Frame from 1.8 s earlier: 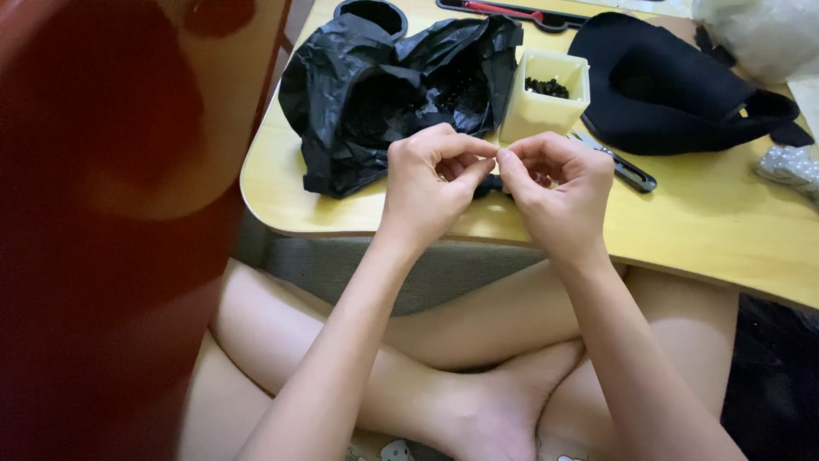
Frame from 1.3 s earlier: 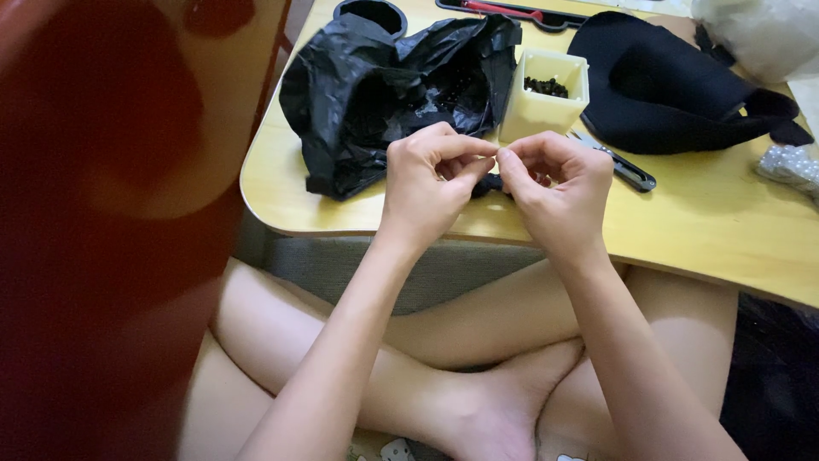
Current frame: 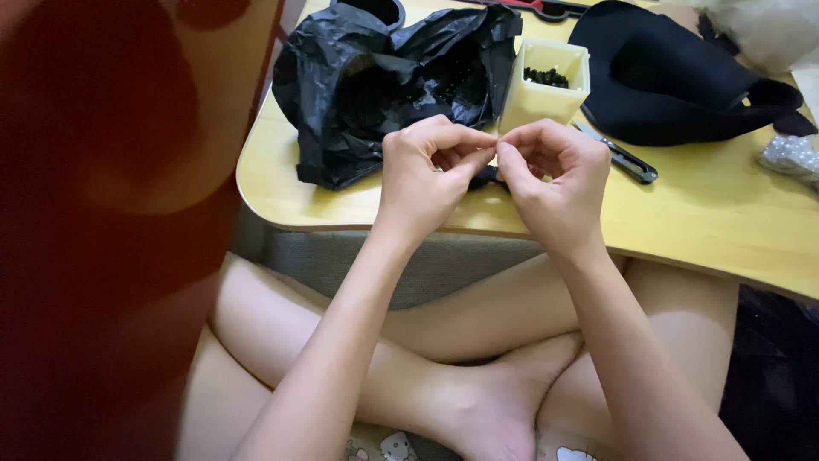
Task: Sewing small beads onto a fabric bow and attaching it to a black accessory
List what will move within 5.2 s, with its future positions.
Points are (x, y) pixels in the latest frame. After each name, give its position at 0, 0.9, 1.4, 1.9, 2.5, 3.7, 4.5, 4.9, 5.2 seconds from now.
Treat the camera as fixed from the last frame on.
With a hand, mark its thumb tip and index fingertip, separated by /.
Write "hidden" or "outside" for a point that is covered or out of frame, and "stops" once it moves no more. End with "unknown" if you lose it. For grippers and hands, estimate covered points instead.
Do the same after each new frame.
clear needle tube with red cap: hidden hidden hidden hidden hidden hidden hidden (645, 223) (646, 240)
thin sewing needle: (498, 141) (499, 145) (499, 146) (499, 145) (500, 145) (502, 145) (552, 154) (582, 216) (587, 233)
left hand: (488, 155)/(495, 141) (488, 153)/(494, 140) (486, 154)/(495, 141) (488, 153)/(496, 141) (490, 153)/(495, 142) (492, 163)/(495, 152) (534, 181)/(542, 141) (582, 192)/(584, 192) (580, 197)/(579, 214)
right hand: (505, 146)/(497, 150) (507, 146)/(499, 154) (505, 147)/(499, 155) (506, 145)/(499, 153) (508, 146)/(500, 156) (503, 140)/(499, 145) (559, 147)/(554, 158) (593, 193)/(589, 202) (593, 211)/(587, 219)

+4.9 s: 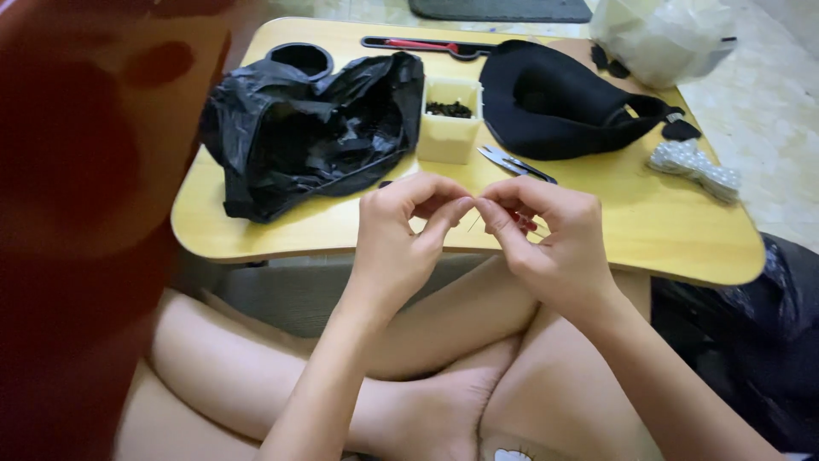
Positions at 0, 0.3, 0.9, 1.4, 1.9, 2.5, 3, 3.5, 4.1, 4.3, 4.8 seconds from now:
large spool of black thread: (572, 90) (572, 90) (572, 90) (572, 90) (572, 90) (572, 90) (575, 106) (573, 108) (572, 109) (572, 114) (568, 102)
clear needle tube with red cap: (522, 222) (524, 236) hidden hidden (472, 237) (650, 160) hidden hidden hidden hidden hidden
thin sewing needle: (473, 220) (478, 234) (466, 244) (473, 240) (460, 240) (553, 191) (622, 154) (631, 154) (632, 158) hidden hidden
left hand: (470, 200)/(472, 200) (469, 204)/(470, 219) (446, 219)/(451, 229) (467, 220)/(460, 221) (445, 211)/(435, 229) (577, 127)/(582, 126) (619, 134)/(521, 78) (616, 149)/(517, 86) (608, 157)/(522, 92) (612, 157)/(522, 93) (610, 133)/(517, 89)
right hand: (480, 200)/(476, 208) (480, 215)/(475, 222) (478, 241)/(467, 243) (483, 238)/(474, 235) (472, 241)/(464, 228) (653, 163)/(648, 161) (636, 167)/(634, 165) (636, 163)/(636, 153) (636, 171)/(635, 161) (644, 174)/(640, 168) (633, 181)/(625, 170)

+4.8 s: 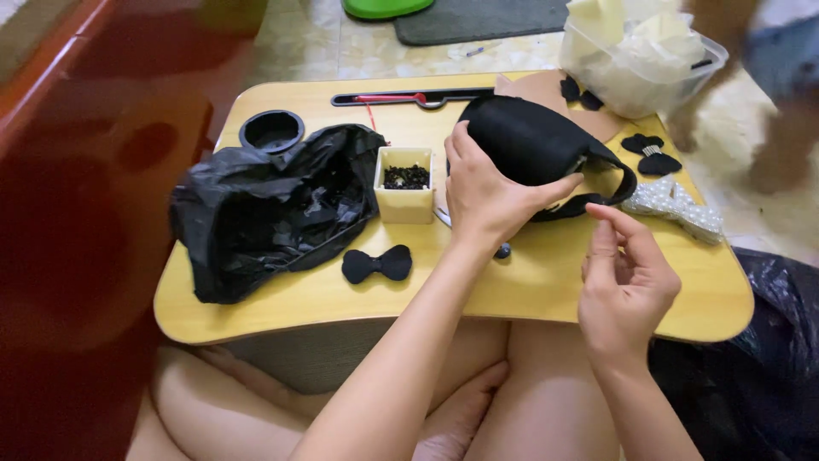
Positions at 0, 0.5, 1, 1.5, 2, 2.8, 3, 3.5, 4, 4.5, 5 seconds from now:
large spool of black thread: (525, 141) (510, 184) (498, 204) (481, 211) (473, 207) (446, 279) (475, 262) (508, 177) (446, 162) (432, 172) (432, 172)
clear needle tube with red cap: hidden (593, 196) hidden hidden hidden hidden hidden hidden (523, 143) (508, 177) (315, 325)
left hand: (572, 172)/(474, 128) (557, 234)/(450, 152) (488, 276)/(490, 252) (478, 300)/(487, 278) (504, 298)/(510, 307) (290, 214)/(302, 217) (201, 218)/(217, 220) (301, 230)/(312, 236) (323, 234)/(331, 255) (293, 274)/(288, 291) (344, 335)/(341, 342)
right hand: (596, 226)/(588, 213) (560, 226)/(568, 186) (545, 227)/(536, 226) (538, 232)/(524, 242) (527, 224)/(515, 238) (494, 275)/(495, 278) (524, 277)/(517, 271) (557, 192)/(564, 158) (487, 180)/(494, 154) (476, 214)/(478, 189) (295, 334)/(272, 321)

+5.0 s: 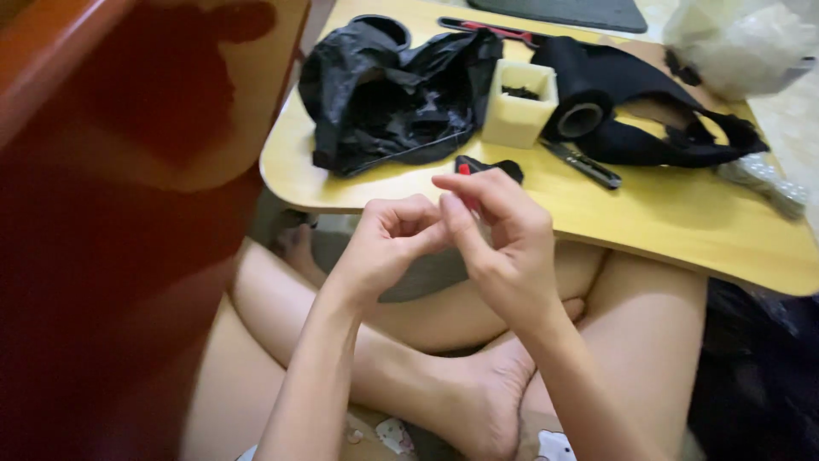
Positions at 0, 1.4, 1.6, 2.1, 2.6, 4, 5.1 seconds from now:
clear needle tube with red cap: (471, 190) (513, 212) (519, 227) (545, 223) (568, 220) (565, 226) (575, 211)
thin sewing needle: hidden (488, 178) (495, 205) hidden hidden (557, 197) hidden
left hand: (457, 227)/(450, 235) (433, 166)/(430, 163) (442, 170)/(430, 160) (437, 167)/(421, 162) (427, 154)/(412, 152) (433, 168)/(431, 154) (363, 175)/(380, 169)
right hand: (446, 198)/(431, 179) (481, 208)/(477, 212) (487, 222)/(485, 227) (511, 215)/(509, 220) (536, 211)/(532, 217) (528, 216)/(529, 225) (545, 200)/(537, 203)

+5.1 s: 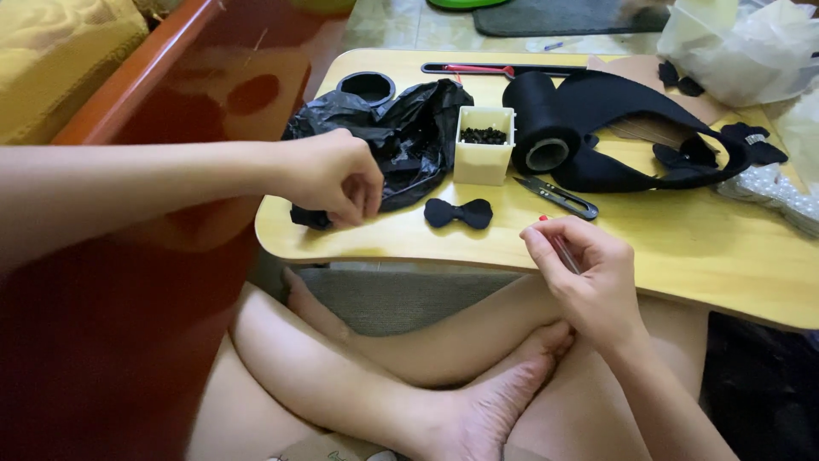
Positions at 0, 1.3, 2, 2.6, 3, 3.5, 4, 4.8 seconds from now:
clear needle tube with red cap: (561, 246) (568, 245) (517, 256) (520, 274) (523, 287) (526, 304) hidden hidden
thin sewing needle: hidden hidden hidden (473, 263) (478, 258) (502, 284) stops
left hand: (352, 224)/(367, 217) (439, 192)/(453, 177) (460, 243)/(451, 230) (430, 262)/(438, 257) (438, 266)/(441, 262) (442, 267)/(445, 259) (445, 265)/(446, 258) (450, 267)/(453, 260)
right hand: (529, 237)/(520, 240) (537, 230)/(530, 229) (509, 250)/(492, 228) (475, 288)/(469, 274) (470, 289)/(468, 278) (472, 287)/(473, 276) stops

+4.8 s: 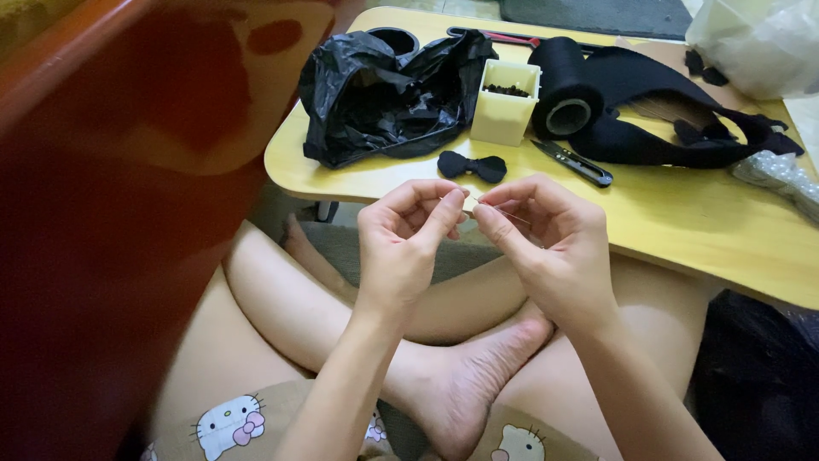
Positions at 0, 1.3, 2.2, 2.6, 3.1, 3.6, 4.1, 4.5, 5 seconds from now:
clear needle tube with red cap: hidden (530, 230) (532, 233) (527, 230) (527, 227) (545, 206) (523, 215) (518, 218) (515, 219)
thin sewing needle: (508, 215) (513, 211) (513, 212) (510, 216) (487, 209) (500, 201) (478, 199) stops
left hand: (458, 200)/(462, 195) (472, 210)/(470, 186) (464, 201)/(466, 190) (466, 204)/(467, 185) (459, 201)/(459, 192) (456, 209)/(464, 186) (467, 203)/(469, 195) (446, 197)/(447, 191) (461, 202)/(462, 197)
right hand: (481, 219)/(483, 208) (487, 216)/(487, 205) (486, 218)/(486, 203) (484, 217)/(484, 208) (486, 219)/(486, 210) (512, 199)/(510, 183) (490, 212)/(488, 195) (492, 218)/(487, 204) (486, 217)/(487, 203)

